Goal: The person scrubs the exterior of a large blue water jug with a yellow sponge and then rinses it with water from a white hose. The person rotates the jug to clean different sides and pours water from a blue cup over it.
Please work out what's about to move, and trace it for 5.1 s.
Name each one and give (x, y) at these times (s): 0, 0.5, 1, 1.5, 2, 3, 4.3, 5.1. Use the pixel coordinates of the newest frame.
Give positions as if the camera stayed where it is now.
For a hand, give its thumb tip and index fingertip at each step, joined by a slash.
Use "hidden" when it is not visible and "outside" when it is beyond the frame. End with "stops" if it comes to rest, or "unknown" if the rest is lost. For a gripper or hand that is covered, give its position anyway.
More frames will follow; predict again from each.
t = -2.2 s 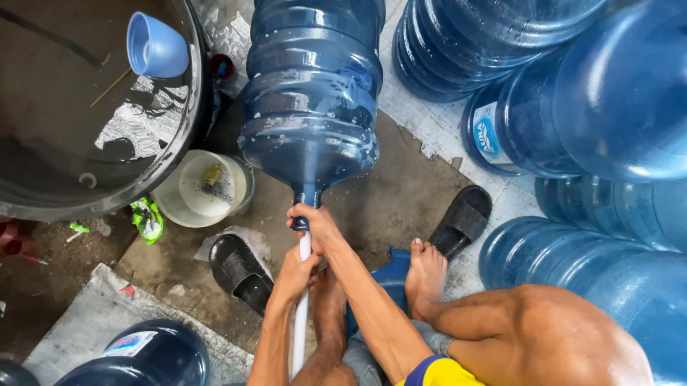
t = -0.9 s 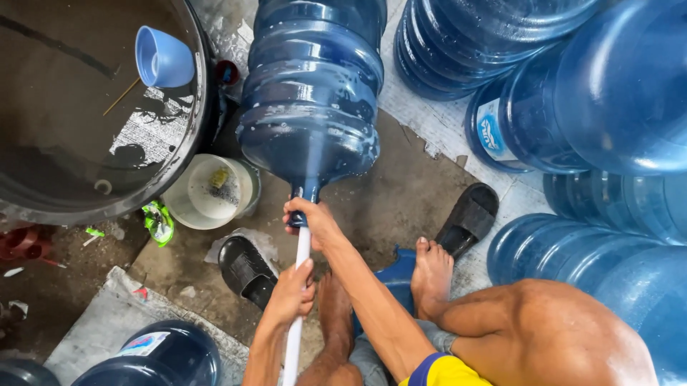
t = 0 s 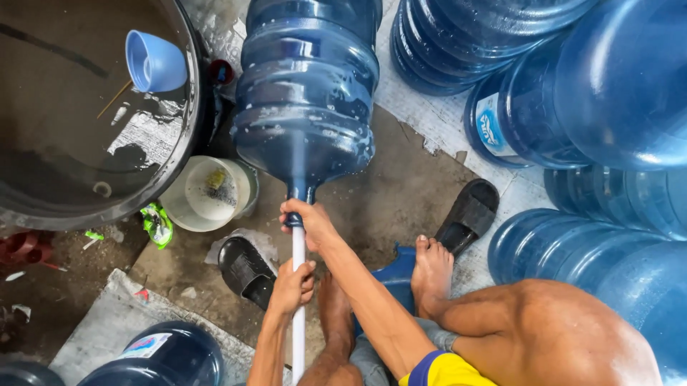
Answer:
large blue water jug: (307, 88) (300, 116) (294, 123) (293, 129) (282, 133) (286, 130) (281, 130) (253, 128)
white hose pipe: (298, 306) (307, 307) (304, 303) (296, 307) (296, 304) (300, 299) (284, 316) (284, 316)
left hand: (314, 264)/(299, 272) (319, 251)/(319, 271) (318, 242)/(301, 238) (313, 234)/(297, 228) (313, 232)/(298, 227) (316, 231)/(300, 224) (238, 188)/(228, 198) (212, 215)/(191, 187)
right hand: (281, 206)/(284, 208) (290, 240)/(299, 241) (285, 238)/(296, 237) (351, 141)/(361, 123) (315, 104)/(312, 90) (317, 102)/(319, 91) (330, 149)/(329, 125) (284, 169)/(279, 145)

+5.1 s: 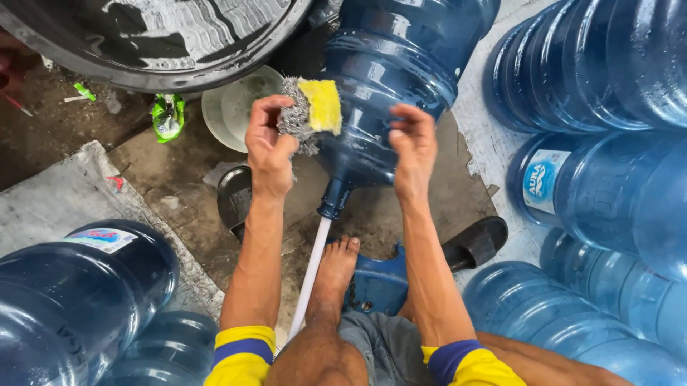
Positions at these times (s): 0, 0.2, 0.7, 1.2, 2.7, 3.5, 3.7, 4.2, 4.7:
large blue water jug: (397, 75) (392, 78) (392, 78) (387, 66) (391, 69) (398, 59) (397, 59) (400, 68) (409, 63)
yellow sponge with steel wool: (310, 110) (309, 121) (302, 138) (402, 107) (411, 79) (418, 111) (422, 112) (421, 119) (428, 122)
left hand: (296, 145)/(292, 104) (296, 157)/(292, 116) (294, 158)/(289, 126) (352, 118)/(344, 79) (356, 129)/(347, 84) (357, 125)/(350, 82) (361, 126)/(354, 82) (369, 131)/(363, 86) (373, 133)/(366, 84)
right hand: (392, 133)/(400, 105) (306, 149)/(315, 96) (290, 158)/(303, 108) (388, 102)/(398, 89) (392, 75)/(400, 75) (404, 110)/(407, 100) (410, 110)/(412, 102) (407, 119)/(407, 111) (413, 118)/(416, 112)

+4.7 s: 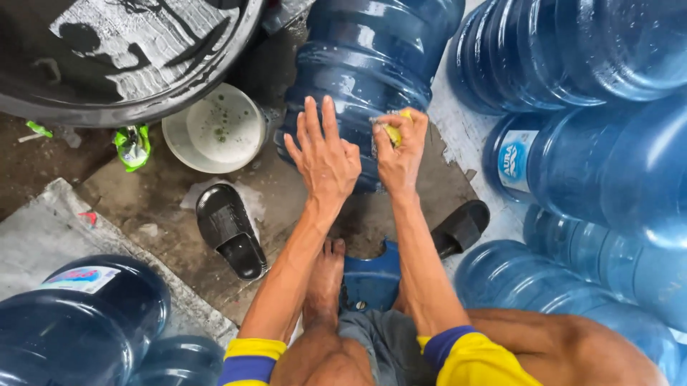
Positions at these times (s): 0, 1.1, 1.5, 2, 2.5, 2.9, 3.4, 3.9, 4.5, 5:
large blue water jug: (365, 75) (367, 85) (368, 80) (366, 87) (371, 83) (372, 80) (373, 78) (376, 80) (383, 71) (381, 73)
yellow sponge with steel wool: (392, 131) (396, 127) (386, 138) (400, 142) (400, 128) (398, 130) (407, 119) (423, 105) (423, 91) (423, 93)
right hand: (378, 127)/(380, 121) (384, 117)/(387, 112) (374, 133)/(374, 129) (390, 130)/(393, 131) (384, 120)/(389, 118) (384, 124)/(388, 123) (404, 104)/(409, 102) (426, 89)/(430, 86) (424, 75)/(424, 73) (423, 79)/(421, 76)

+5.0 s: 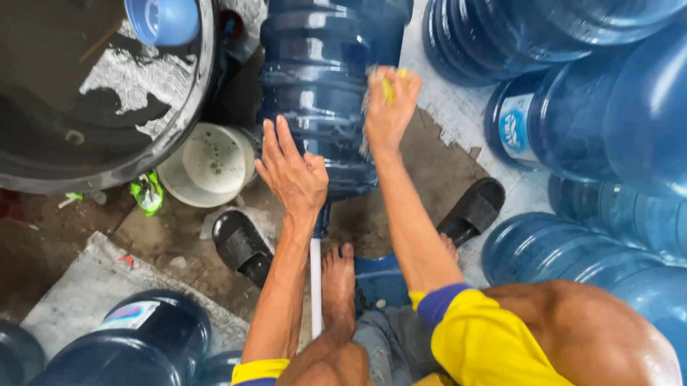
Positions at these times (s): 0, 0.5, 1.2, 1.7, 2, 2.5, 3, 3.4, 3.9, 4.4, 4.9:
yellow sponge with steel wool: (381, 90) (384, 109) (375, 86) (378, 78) (393, 79) (403, 95) (401, 105) (395, 72) (371, 97) (400, 90) (381, 93)
left hand: (308, 160)/(279, 119) (307, 158)/(278, 120) (306, 159)/(279, 120) (314, 160)/(284, 120) (314, 161)/(285, 120) (314, 161)/(283, 120) (314, 162)/(285, 121) (313, 162)/(282, 125) (314, 161)/(280, 124) (320, 162)/(286, 122) (325, 162)/(287, 122)
right hand: (376, 77)/(377, 74) (376, 95)/(378, 96) (372, 78)/(373, 69) (376, 72)/(366, 64) (395, 71)/(394, 66) (405, 86)/(408, 85) (407, 95)/(411, 83) (382, 83)/(403, 48) (349, 101)/(374, 80) (405, 82)/(413, 92) (374, 89)/(399, 86)

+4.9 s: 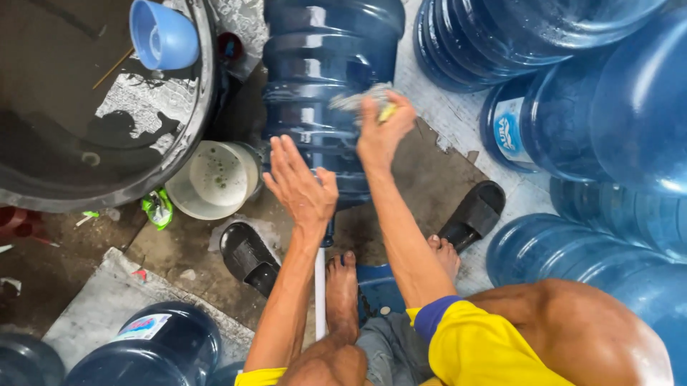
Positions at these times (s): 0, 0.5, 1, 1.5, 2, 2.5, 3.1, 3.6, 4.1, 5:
large blue water jug: (327, 94) (330, 95) (331, 93) (334, 95) (333, 98) (331, 105) (325, 111) (322, 112) (322, 105) (298, 104)
yellow sponge with steel wool: (372, 104) (377, 103) (395, 100) (404, 110) (401, 108) (406, 108) (402, 110) (396, 115) (396, 132) (281, 162)
left hand: (322, 172)/(284, 137) (329, 176)/(289, 140) (333, 176)/(295, 141) (334, 174)/(295, 138) (332, 173)/(294, 139) (331, 173)/(289, 142) (323, 179)/(279, 157) (278, 181)/(263, 160) (307, 208)/(290, 200) (129, 80)/(131, 87)
right hand: (365, 101)/(390, 97) (369, 102)/(393, 99) (396, 100)/(411, 107) (406, 104)/(413, 116) (409, 102)/(412, 115) (408, 101)/(414, 113) (402, 105)/(410, 114) (398, 120)/(401, 125) (397, 121)/(395, 121) (283, 135)/(337, 94)

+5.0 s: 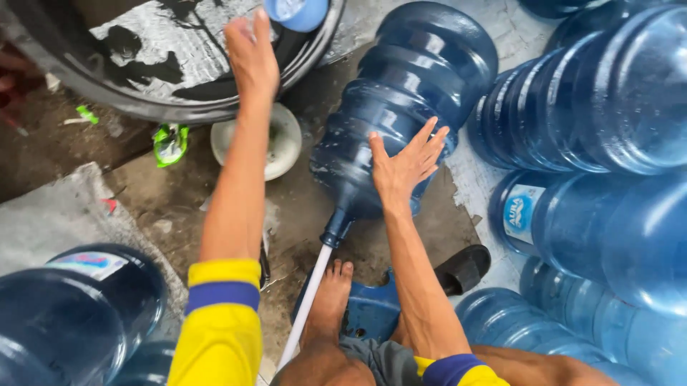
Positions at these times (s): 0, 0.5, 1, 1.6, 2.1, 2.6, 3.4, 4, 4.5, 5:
large blue water jug: (399, 113) (407, 105) (403, 113) (389, 114) (406, 125) (402, 128) (401, 143) (409, 152) stops
white hose pipe: (305, 306) (305, 306) (305, 306) (305, 306) (305, 306) (305, 306) (287, 318) (291, 321) (289, 323) (303, 281)
yellow sponge with steel wool: (341, 155) (269, 141) stops
blue plastic cup: (296, 10) (221, 1) (337, 27) (193, 34) (324, 41) (332, 63) (219, 54) (439, 94) (245, 24) (245, 24)
left hand: (260, 16)/(245, 22) (197, 26)/outside (325, 42)/(305, 16) (187, 43)/(147, 30) (326, 51)/(331, 44) (312, 74)/(296, 32) (207, 56)/(187, 52) (410, 111)/(412, 65) (296, 154)/(280, 137) (313, 283)/(305, 289)
right hand: (374, 133)/(435, 120) (356, 132)/(404, 103) (342, 131)/(370, 102) (418, 185)/(401, 185) (375, 156)/(416, 135) (403, 157)/(408, 146) (309, 248)/(309, 236) (317, 251)/(308, 250) (317, 253)/(309, 242) (317, 246)/(310, 238)

